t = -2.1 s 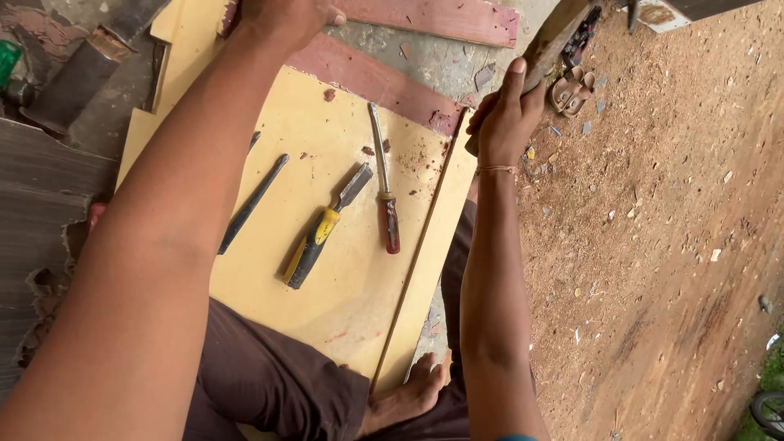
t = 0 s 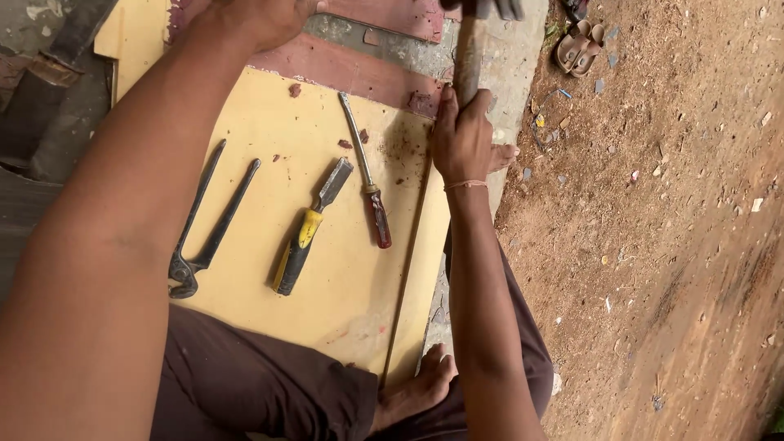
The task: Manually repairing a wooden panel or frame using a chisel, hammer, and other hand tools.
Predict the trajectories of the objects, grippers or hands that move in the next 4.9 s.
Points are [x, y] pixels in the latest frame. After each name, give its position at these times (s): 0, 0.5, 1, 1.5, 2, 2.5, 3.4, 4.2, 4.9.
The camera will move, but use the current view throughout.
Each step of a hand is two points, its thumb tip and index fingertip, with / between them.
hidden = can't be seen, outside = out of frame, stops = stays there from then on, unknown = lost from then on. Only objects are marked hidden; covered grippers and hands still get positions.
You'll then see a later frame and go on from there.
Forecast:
claw hammer with wooden handle: [473, 51] [453, 76] [491, 69] [427, 248] [429, 55] [413, 252] [408, 318] [498, 425] [498, 371]
black metal pincers: [206, 233] [206, 233] [206, 233] [206, 233] [206, 233] [206, 233] [206, 233] [206, 233] [230, 292]
right hand: [469, 82]/[478, 95] [439, 108]/[448, 132] [476, 113]/[475, 128] [419, 275]/[404, 285] [417, 93]/[439, 104] [409, 269]/[385, 276] [398, 331]/[388, 327] outside/[469, 426] [477, 397]/[469, 386]

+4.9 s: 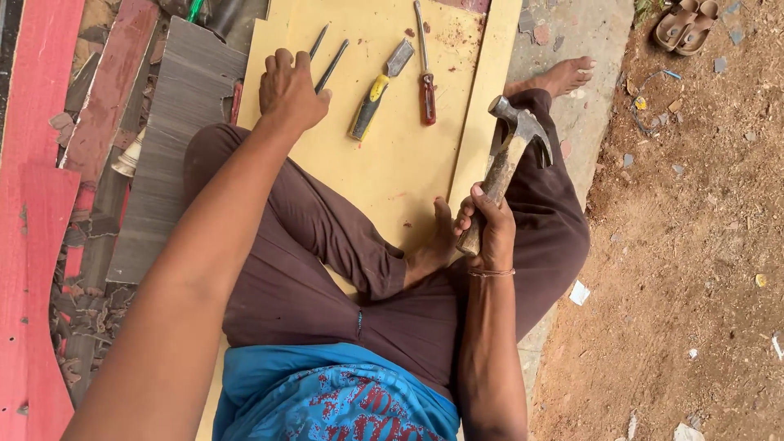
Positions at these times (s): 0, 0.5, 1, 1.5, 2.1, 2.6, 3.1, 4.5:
claw hammer with wooden handle: [502, 169] [471, 154] [470, 159] [473, 160] [472, 158] [473, 149] [480, 155] [474, 35]
chisel with yellow and black handle: [379, 88] [379, 88] [379, 88] [379, 88] [379, 88] [401, 99] [392, 30] [385, 33]
black metal pincers: [316, 74] [332, 96] [332, 100] [344, 134] [399, 168] stops
left hand: [327, 95]/[303, 65] [341, 115]/[319, 74] [341, 120]/[315, 75] [360, 147]/[324, 104] [384, 131]/[396, 102] [402, 109]/[409, 111] [399, 37]/[406, 17] [381, 17]/[392, 16]
right hand: [478, 189]/[477, 191] [445, 185]/[449, 187] [457, 176]/[454, 184] [461, 176]/[452, 176] [461, 175]/[453, 176] [462, 169]/[452, 171] [467, 173]/[461, 180] [425, 96]/[445, 87]

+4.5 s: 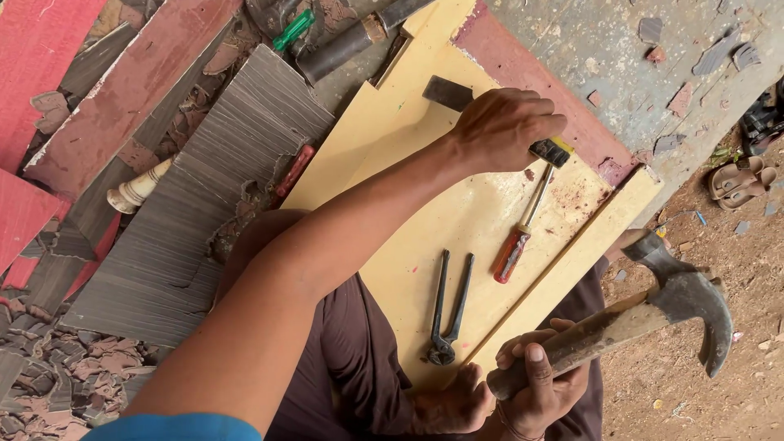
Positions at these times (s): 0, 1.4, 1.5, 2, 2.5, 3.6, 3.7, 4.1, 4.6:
claw hammer with wooden handle: [627, 323] [622, 292] [617, 289] [559, 227] [546, 235] [592, 242] [693, 336] [575, 249] [577, 249]
chisel with yellow and black handle: [496, 120] [496, 105] [497, 102] [505, 111] [506, 114] [494, 103] [491, 107] [495, 92] [486, 89]
left hand: [510, 124]/[525, 136] [535, 117]/[532, 122] [538, 115]/[537, 115] [534, 130]/[529, 124] [536, 125]/[525, 123] [520, 115]/[516, 112] [528, 125]/[517, 116] [525, 110]/[523, 108] [508, 102]/[518, 101]
right hand: [535, 342]/[554, 324] [535, 279]/[553, 290] [531, 280]/[549, 288] [488, 239]/[507, 249] [477, 255]/[496, 260] [514, 254]/[532, 257] [591, 295]/[608, 308] [502, 256]/[517, 264] [512, 254]/[527, 263]

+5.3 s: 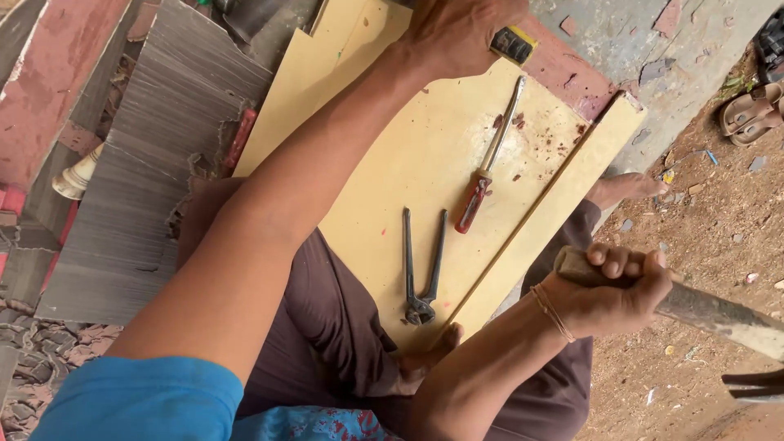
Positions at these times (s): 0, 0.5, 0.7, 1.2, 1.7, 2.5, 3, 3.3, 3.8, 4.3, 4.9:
claw hammer with wooden handle: [717, 318] [686, 279] [524, 152] [534, 167] [561, 200] [458, 176] [452, 183] [464, 183] [436, 229] [514, 347] [527, 353]
chisel with yellow and black handle: [456, 18] [448, 18] [453, 18] [455, 27] [449, 23] [447, 4] [445, 23] [444, 25] [457, 38] hidden hidden
screwdriver with red handle: [488, 159] [488, 159] [488, 159] [488, 159] [488, 159] [488, 159] [488, 159] [488, 159] [488, 159] [546, 272] [484, 262]
left hand: [485, 28]/[499, 25] [483, 36]/[487, 27] [493, 44]/[489, 30] [480, 46]/[490, 38] [465, 42]/[481, 37] [500, 22]/[482, 11] [485, 52]/[485, 34] [489, 80]/[488, 39] [477, 98]/[521, 60] [466, 213]/[497, 209] [446, 190]/[468, 187]
right hand: [631, 239]/[627, 258] [590, 223]/[593, 239] [456, 181]/[471, 190] [467, 194]/[479, 193] [475, 193]/[481, 206] [410, 218]/[422, 216] [408, 216]/[419, 213] [427, 224]/[445, 212] [419, 285]/[448, 258] [502, 420]/[510, 376] [499, 403]/[501, 379]

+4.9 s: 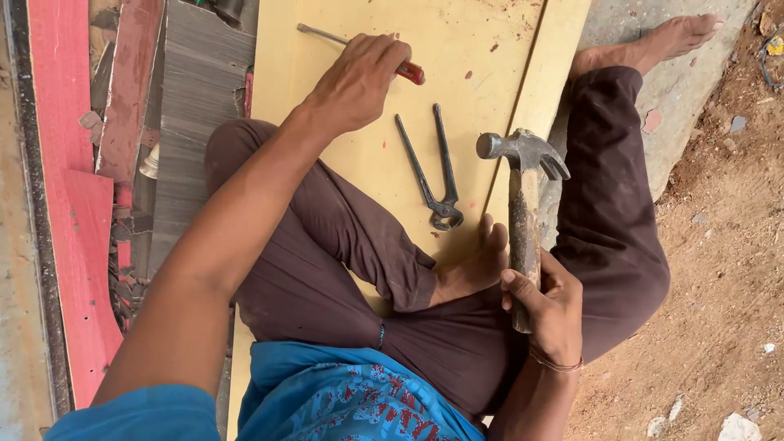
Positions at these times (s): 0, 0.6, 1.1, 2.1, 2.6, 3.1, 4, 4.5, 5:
claw hammer with wooden handle: [524, 211] [542, 141] [546, 122] [451, 114] [445, 118] [459, 122] [506, 140] [432, 130] [460, 123]
screwdriver with red handle: [364, 53] [370, 23] [360, 17] [365, 40] [363, 33] [360, 36] [361, 38] [360, 46] [363, 40]
left hand: [391, 72]/[404, 56] [406, 42]/[416, 30] [409, 31]/[410, 17] [406, 55]/[415, 43] [400, 62]/[409, 49] [401, 56]/[407, 40] [399, 61]/[405, 37] [396, 62]/[402, 41] [394, 64]/[395, 38]
right hand: [505, 269]/[508, 251] [454, 194]/[487, 175] [439, 142]/[459, 155] [414, 154]/[427, 159] [391, 165]/[405, 165] [414, 165]/[426, 169] [449, 158]/[459, 160] [399, 162]/[410, 169] [438, 160]/[458, 157]

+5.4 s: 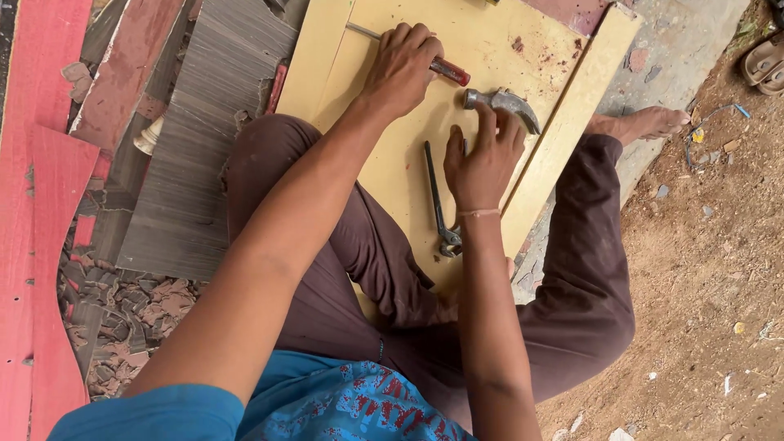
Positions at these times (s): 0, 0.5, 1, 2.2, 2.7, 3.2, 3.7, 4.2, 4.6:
claw hammer with wooden handle: [492, 141] [492, 141] [492, 141] [492, 141] [492, 141] [492, 141] [492, 141] [492, 141] [524, 155]
screwdriver with red handle: [409, 53] [420, 44] [424, 38] [433, 20] [423, 34] [415, 9] [425, 68] [438, 134] [416, 139]
broken yellow strip with reddish underside: [326, 29] [326, 29] [332, 35] [336, 16] [351, 0] outside outside outside [457, 52]
left hand: [434, 80]/[439, 61] [439, 67]/[444, 48] [443, 54]/[450, 40] [359, 55]/[336, 34] [353, 55]/[325, 19] outside outside [299, 16]/[314, 39] [416, 52]/[411, 45]
right hand: [456, 130]/[476, 104] [442, 75]/[466, 63] [443, 60]/[466, 59] [425, 20]/[439, 43] [433, 50]/[436, 60] [424, 11]/[425, 33] [435, 81]/[424, 95] [433, 188]/[451, 154] [501, 207]/[536, 190]

